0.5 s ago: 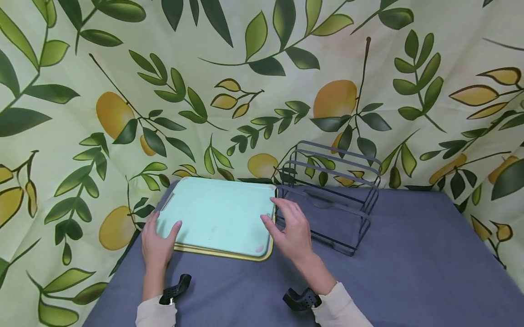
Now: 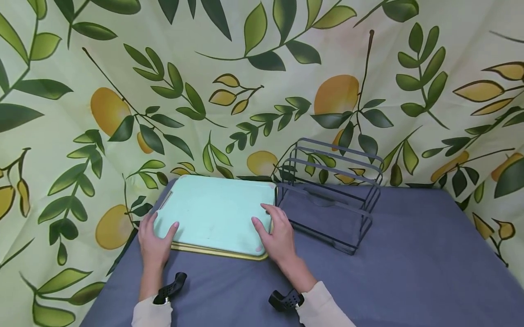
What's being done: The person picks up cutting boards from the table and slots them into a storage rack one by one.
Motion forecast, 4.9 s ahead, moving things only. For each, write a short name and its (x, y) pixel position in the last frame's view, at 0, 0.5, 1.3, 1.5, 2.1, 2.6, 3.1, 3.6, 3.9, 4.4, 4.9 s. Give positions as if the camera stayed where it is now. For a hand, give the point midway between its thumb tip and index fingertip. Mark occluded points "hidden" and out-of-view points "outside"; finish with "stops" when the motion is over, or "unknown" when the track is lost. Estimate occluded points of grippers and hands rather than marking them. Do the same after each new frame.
left hand: (166, 220) (163, 221) (160, 223) (159, 224) stops
right hand: (258, 212) (265, 219) (269, 221) (269, 222) (269, 222) (269, 223) (269, 224) (268, 224) (268, 226) (265, 227) (266, 223)

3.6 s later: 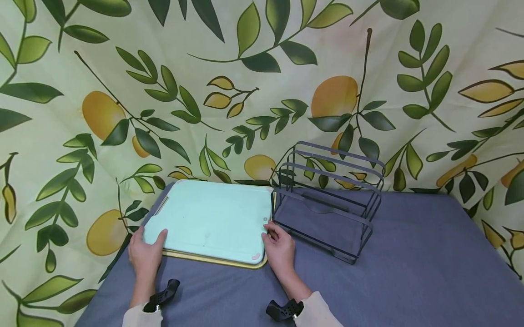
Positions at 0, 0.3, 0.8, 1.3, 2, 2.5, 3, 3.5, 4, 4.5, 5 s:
mint green cutting board: (210, 219) (211, 219) (210, 220) (211, 219) (210, 220) (209, 221) (207, 219) (206, 219) (202, 219) (199, 218) (198, 219)
left hand: (150, 232) (150, 232) (150, 232) (150, 232) (154, 233) (149, 235) (141, 234) (138, 234) (126, 232) (118, 232) (115, 226)

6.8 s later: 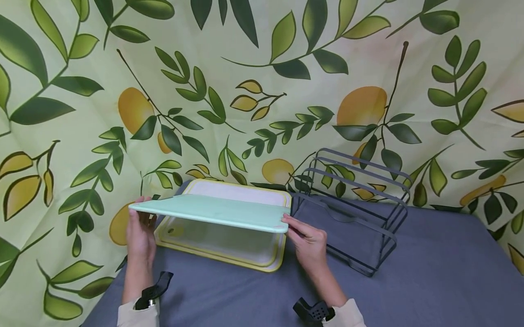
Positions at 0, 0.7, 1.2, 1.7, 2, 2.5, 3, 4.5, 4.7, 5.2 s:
mint green cutting board: (216, 212) (214, 211) (214, 210) (214, 210) (213, 209) (213, 206) (215, 202) stops
left hand: (137, 202) (132, 201) (131, 201) (131, 201) (132, 202) (135, 198) (136, 194) (140, 180) (139, 179) (133, 177)
right hand: (285, 225) (286, 220) (290, 217) (292, 216) (294, 215) (296, 210) (296, 205) (292, 197) stops

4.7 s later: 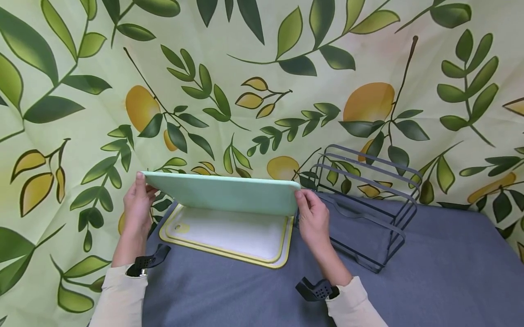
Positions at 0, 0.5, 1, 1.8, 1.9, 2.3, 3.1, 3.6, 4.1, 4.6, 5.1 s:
left hand: (146, 177) (141, 175) (140, 173) (155, 190) (156, 191) (158, 190) (161, 186) (162, 185) (160, 184) (155, 193) (153, 183)

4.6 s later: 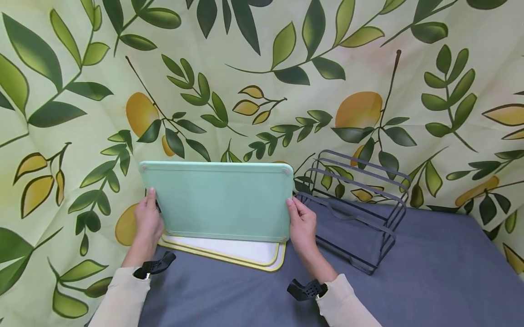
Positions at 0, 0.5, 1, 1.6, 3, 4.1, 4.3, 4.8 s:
mint green cutting board: (219, 201) (219, 200) (223, 189) (243, 183) (297, 149) (340, 124) (345, 120) (359, 115)
left hand: (152, 197) (151, 186) (151, 175) (161, 159) (208, 119) (246, 92) (250, 89) (263, 84)
right hand: (291, 197) (292, 197) (303, 188) (324, 183) (405, 143) (467, 117) (470, 113) (483, 108)

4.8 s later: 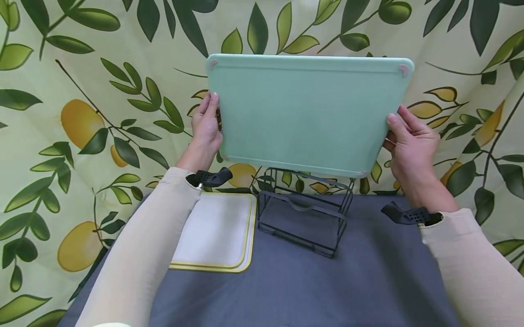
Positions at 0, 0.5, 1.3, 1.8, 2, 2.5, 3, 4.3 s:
mint green cutting board: (303, 115) (313, 110) (321, 108) (324, 111) (323, 110) (323, 111) (324, 121) (319, 138)
left hand: (214, 88) (225, 82) (236, 80) (240, 85) (239, 84) (243, 85) (246, 94) (246, 113)
right hand: (396, 107) (409, 103) (415, 103) (416, 107) (414, 108) (415, 109) (410, 118) (399, 134)

